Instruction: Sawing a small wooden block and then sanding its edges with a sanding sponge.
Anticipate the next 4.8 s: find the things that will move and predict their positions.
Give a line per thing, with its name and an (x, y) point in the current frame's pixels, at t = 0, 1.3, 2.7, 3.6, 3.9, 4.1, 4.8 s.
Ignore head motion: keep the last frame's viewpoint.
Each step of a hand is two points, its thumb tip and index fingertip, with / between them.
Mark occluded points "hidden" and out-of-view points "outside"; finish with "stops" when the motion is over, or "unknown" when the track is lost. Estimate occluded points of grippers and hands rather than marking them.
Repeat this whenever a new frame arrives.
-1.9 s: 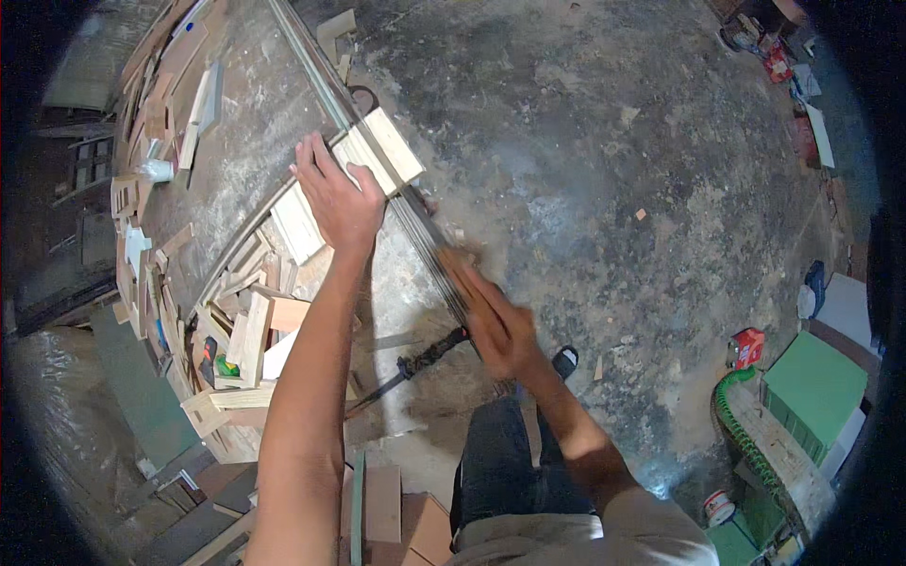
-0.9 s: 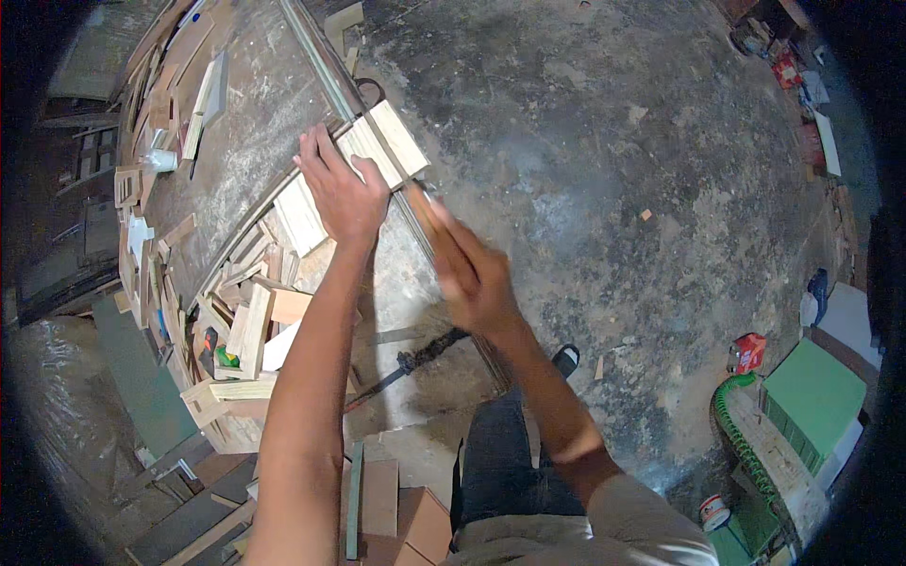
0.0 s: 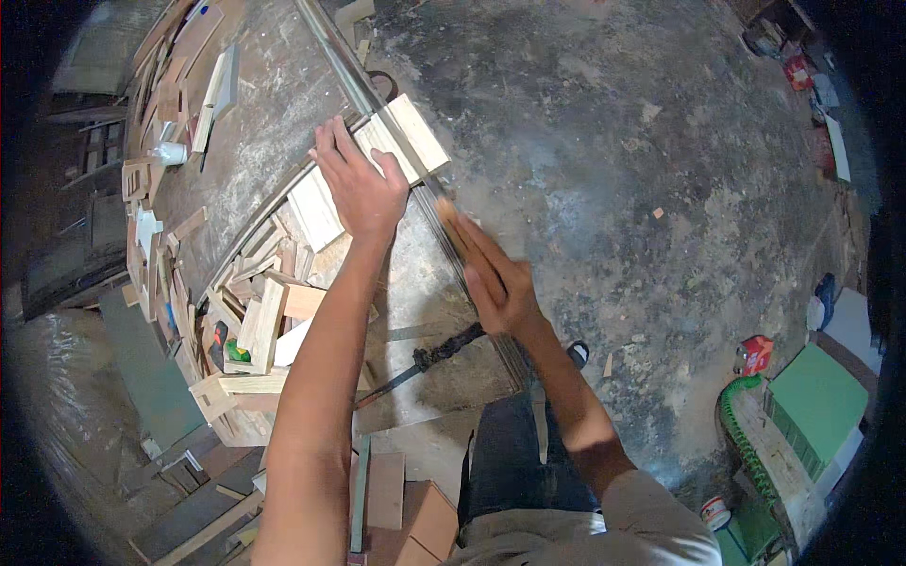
hand saw with wooden handle: (442, 202) (441, 198) (458, 242) (453, 242) (422, 172) (475, 274) (439, 202)
right hand: (483, 290)/(480, 238) (476, 283)/(476, 232) (489, 312)/(488, 256) (479, 305)/(482, 248) (468, 257)/(463, 209) (496, 322)/(498, 275) (474, 278)/(472, 227)

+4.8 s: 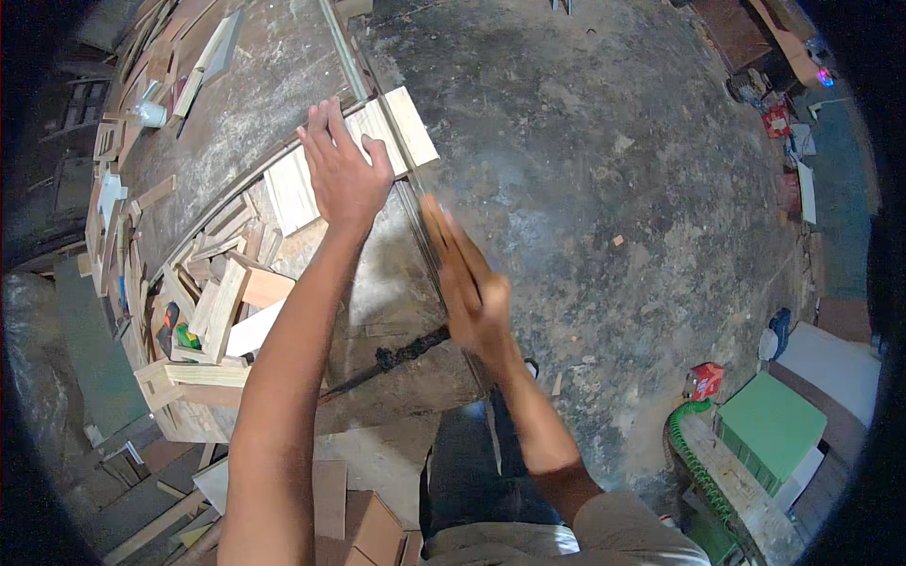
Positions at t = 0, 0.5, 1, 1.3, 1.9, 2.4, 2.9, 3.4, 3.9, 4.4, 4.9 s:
hand saw with wooden handle: (426, 200) (441, 243) (454, 264) (417, 187) (421, 183) (445, 239) (452, 229) (453, 228) (431, 178) (454, 258) (462, 265)
right hand: (451, 280)/(456, 228) (462, 302)/(468, 254) (476, 337)/(481, 287) (431, 266)/(445, 211) (437, 261)/(448, 202) (456, 314)/(471, 257) (455, 317)/(485, 250) (464, 309)/(481, 254) (468, 286)/(469, 228) (478, 314)/(472, 269) (479, 331)/(483, 283)

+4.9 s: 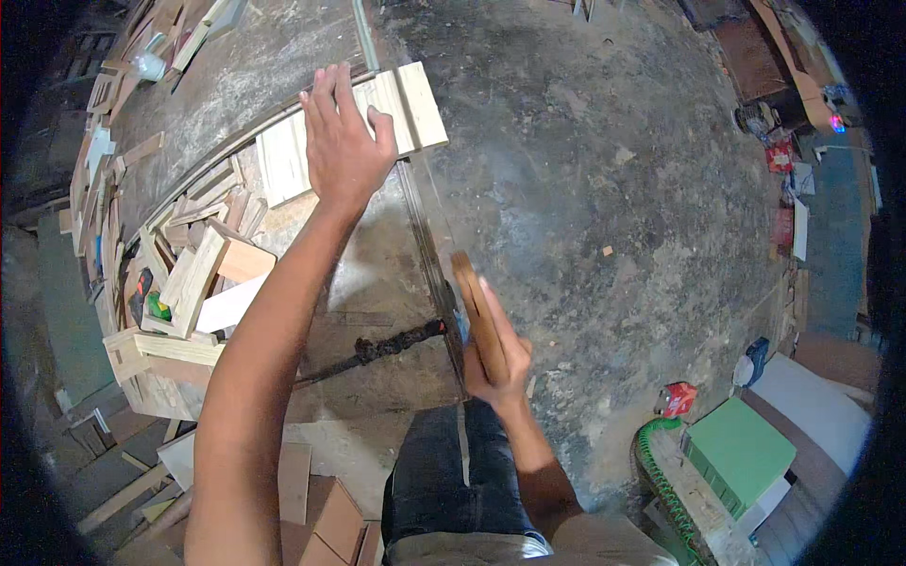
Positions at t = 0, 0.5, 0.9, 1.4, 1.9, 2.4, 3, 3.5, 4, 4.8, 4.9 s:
hand saw with wooden handle: (459, 256) (429, 167) (425, 183) (427, 167) (436, 204) (420, 146) (451, 228) (428, 151) (418, 127) (422, 124) (423, 195)
right hand: (469, 328)/(480, 278) (452, 278)/(454, 214) (442, 285)/(456, 223) (445, 272)/(458, 210) (455, 309)/(470, 241) (422, 249)/(450, 172) (464, 329)/(476, 249) (446, 261)/(459, 179) (427, 248)/(436, 168) (425, 238)/(436, 161) (434, 282)/(452, 198)

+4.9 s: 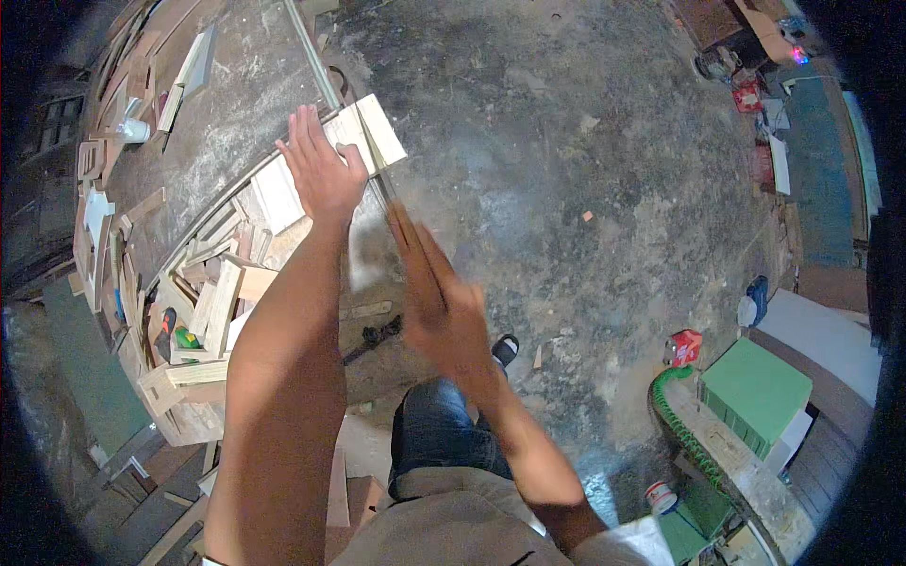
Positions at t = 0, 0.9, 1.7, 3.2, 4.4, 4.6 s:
hand saw with wooden handle: (394, 205) (413, 224) (410, 223) (402, 214) (389, 172) (399, 221)
right hand: (414, 270)/(415, 204) (435, 299)/(431, 233) (421, 293)/(430, 220) (418, 278)/(425, 210) (401, 255)/(417, 187) (411, 299)/(431, 229)

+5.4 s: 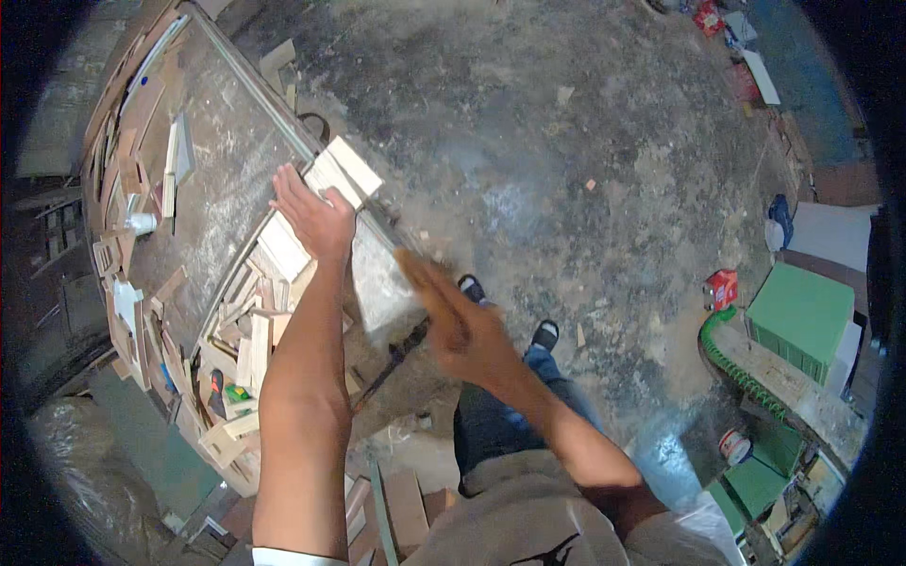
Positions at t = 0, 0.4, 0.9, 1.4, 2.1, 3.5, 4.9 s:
hand saw with wooden handle: (401, 253) (404, 255) (400, 235) (374, 180) (397, 222) (427, 259) (442, 260)
pale wooden block: (319, 207) (319, 208) (328, 204) (332, 194) (326, 199) hidden (327, 201)
right hand: (432, 309)/(428, 246) (428, 311)/(422, 246) (424, 290)/(414, 228) (415, 252)/(407, 198) (434, 282)/(423, 220) (460, 313)/(445, 259) (491, 329)/(476, 270)

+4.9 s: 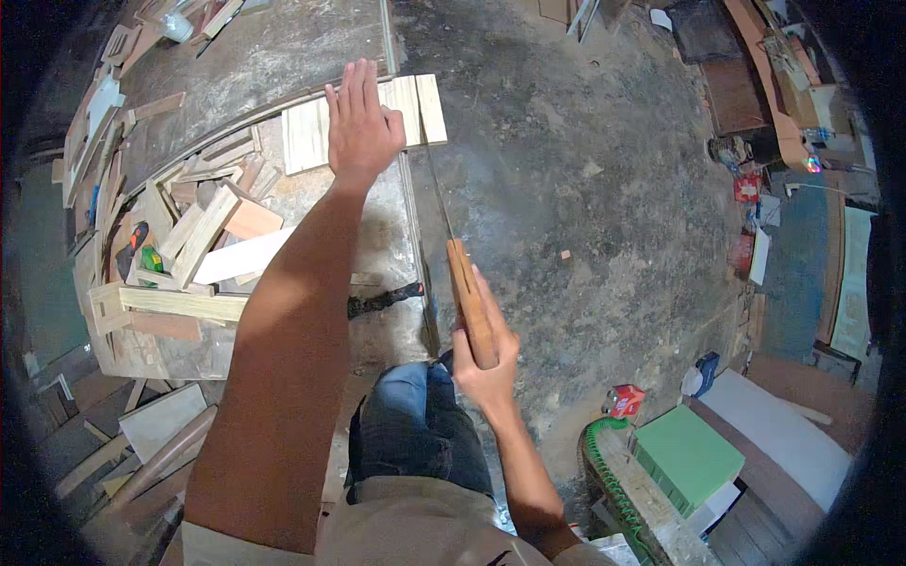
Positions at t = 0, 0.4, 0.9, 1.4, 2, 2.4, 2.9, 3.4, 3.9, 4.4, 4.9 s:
hand saw with wooden handle: (453, 242) (448, 245) (445, 266) (443, 266) (433, 256) (471, 290) (633, 173) (624, 47) outside (423, 2) (435, 5)
pale wooden block: (364, 123) (366, 120) (363, 122) (368, 118) (358, 121) (357, 122) (351, 126) (323, 56) (314, 72) stops
left hand: (388, 108)/(371, 62) (390, 111)/(374, 64) (391, 115)/(371, 69) (387, 113)/(370, 67) (374, 113)/(366, 69) (379, 114)/(364, 72) (409, 153)/(417, 115) (311, 17)/(305, 19) (377, 42)/(296, 36) (371, 55)/(298, 40) (371, 48)/(301, 36)
right hand: (462, 330)/(481, 268) (450, 336)/(473, 274) (449, 330)/(459, 293) (441, 320)/(454, 286) (434, 304)/(447, 269) (462, 369)/(503, 325) (638, 251)/(660, 204) (647, 112)/(658, 76) outside (468, 5)/(446, 1) (477, 12)/(452, 8)

